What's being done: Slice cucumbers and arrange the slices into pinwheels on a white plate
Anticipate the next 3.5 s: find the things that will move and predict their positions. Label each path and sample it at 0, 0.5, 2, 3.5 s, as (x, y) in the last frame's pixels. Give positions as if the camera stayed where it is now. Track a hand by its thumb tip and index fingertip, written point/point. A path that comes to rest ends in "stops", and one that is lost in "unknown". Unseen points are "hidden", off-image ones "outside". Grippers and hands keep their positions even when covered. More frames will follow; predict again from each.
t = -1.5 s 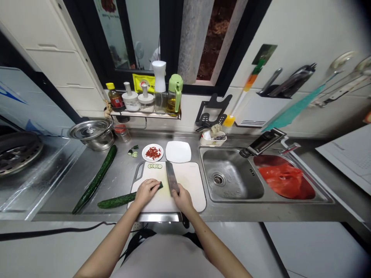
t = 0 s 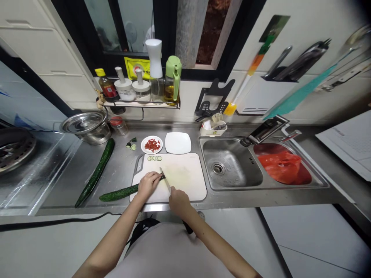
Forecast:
right hand: (174, 195)/(171, 193) (170, 190)/(168, 187) (169, 189)/(167, 186) (171, 191)/(168, 189)

